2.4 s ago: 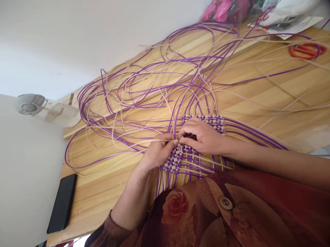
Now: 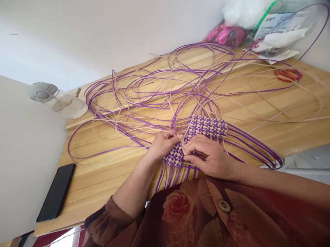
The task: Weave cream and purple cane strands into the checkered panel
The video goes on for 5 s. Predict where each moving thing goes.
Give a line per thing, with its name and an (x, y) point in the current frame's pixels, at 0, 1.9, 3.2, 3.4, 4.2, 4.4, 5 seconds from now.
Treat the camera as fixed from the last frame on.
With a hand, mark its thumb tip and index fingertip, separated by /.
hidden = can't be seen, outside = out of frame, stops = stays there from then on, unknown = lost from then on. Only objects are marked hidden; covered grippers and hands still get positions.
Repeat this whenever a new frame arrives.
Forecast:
purple and cream checkered woven panel: (192, 139) (195, 140) (193, 143) (193, 142) (195, 144) (194, 146) (187, 143)
cream cane strand pair: (184, 143) (200, 109) hidden hidden hidden hidden hidden
left hand: (184, 135)/(178, 144) (185, 138)/(182, 144) (185, 149)/(176, 127) (184, 148)/(170, 131) (183, 146)/(176, 136) (180, 141)/(172, 144) (182, 145)/(180, 141)
right hand: (187, 157)/(190, 158) (202, 110)/(196, 110) (180, 129)/(185, 132) (190, 111)/(197, 114) (183, 138)/(176, 138) (188, 138)/(182, 138) (175, 137)/(169, 132)

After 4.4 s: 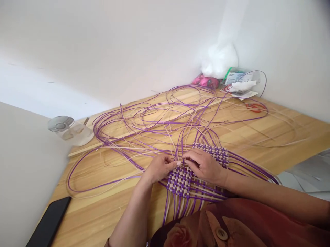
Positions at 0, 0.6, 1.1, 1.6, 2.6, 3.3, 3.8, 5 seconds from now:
purple and cream checkered woven panel: (194, 169) (188, 166) (188, 166) (187, 168) (192, 165) (191, 166) stops
purple cane strand pair: hidden (173, 139) (177, 146) (186, 154) (185, 177) (184, 170) (185, 170) (188, 176)
left hand: (181, 165)/(174, 168) (183, 169)/(181, 165) (183, 166)/(178, 164) (183, 172)/(179, 168) (185, 167)/(184, 167) (187, 168)/(182, 166) (187, 168)/(184, 166) (187, 167)/(183, 169)
right hand: (188, 162)/(183, 162) (177, 161)/(171, 156) (181, 152)/(182, 150) (189, 144)/(181, 144) (185, 178)/(174, 164) (182, 153)/(178, 156) (178, 153)/(178, 155) (191, 167)/(195, 173)

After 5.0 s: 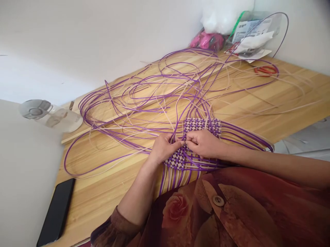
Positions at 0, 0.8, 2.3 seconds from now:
purple cane strand pair: (186, 151) (180, 153) (182, 137)
right hand: (188, 142)/(193, 147) (190, 158)/(184, 154) (191, 151)/(194, 162)

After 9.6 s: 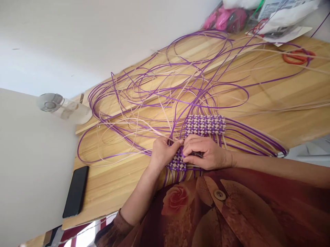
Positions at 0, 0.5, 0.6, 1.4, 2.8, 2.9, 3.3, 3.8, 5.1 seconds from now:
purple and cream checkered woven panel: (193, 139) (193, 141) (192, 140) (192, 146) (192, 142) (193, 142) (193, 145) (190, 139) (190, 143)
purple cane strand pair: (183, 142) (183, 144) (183, 144) (187, 151) (193, 104) (193, 106) hidden hidden hidden
cream cane strand pair: hidden hidden hidden hidden hidden hidden (173, 130) (218, 102) (174, 130)
left hand: (183, 140)/(181, 144) (182, 140)/(178, 148) (183, 142)/(179, 148) (183, 138)/(183, 145) (182, 156)/(182, 148) (183, 156)/(180, 149) (186, 153)/(183, 145) (179, 145)/(177, 141) (180, 146)/(181, 135)
right hand: (185, 160)/(187, 160) (185, 159)/(188, 160) (185, 159)/(187, 160) (181, 135)/(183, 136) (197, 97)/(196, 97) (195, 104)/(195, 106) (178, 134)/(178, 135) (244, 68)/(248, 79) (184, 140)/(184, 142)

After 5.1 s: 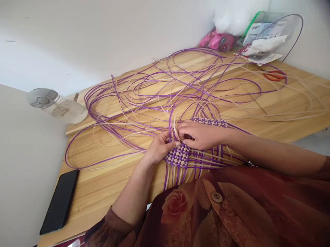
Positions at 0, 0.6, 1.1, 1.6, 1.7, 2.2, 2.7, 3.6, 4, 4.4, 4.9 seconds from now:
cream cane strand pair: (176, 130) (177, 130) (184, 127) (188, 154) (189, 155) (188, 157) (189, 159) (186, 157) (187, 156) (187, 155) (186, 153)
left hand: (183, 145)/(182, 136) (182, 146)/(180, 138) (181, 146)/(179, 141) (184, 153)/(186, 148) (183, 151)/(185, 146) (186, 145)/(184, 143) (187, 145)/(184, 143) (185, 145)/(182, 141) (186, 141)/(183, 141) (184, 140)/(183, 145) (188, 141)/(182, 147)
right hand: (185, 141)/(185, 143) (181, 132)/(182, 134) (187, 117)/(182, 116) (187, 156)/(176, 147) (187, 156)/(177, 141) (187, 140)/(176, 138) (180, 132)/(176, 139) (187, 130)/(188, 132) (187, 141)/(191, 146) (189, 143)/(194, 148) (193, 146)/(198, 150)

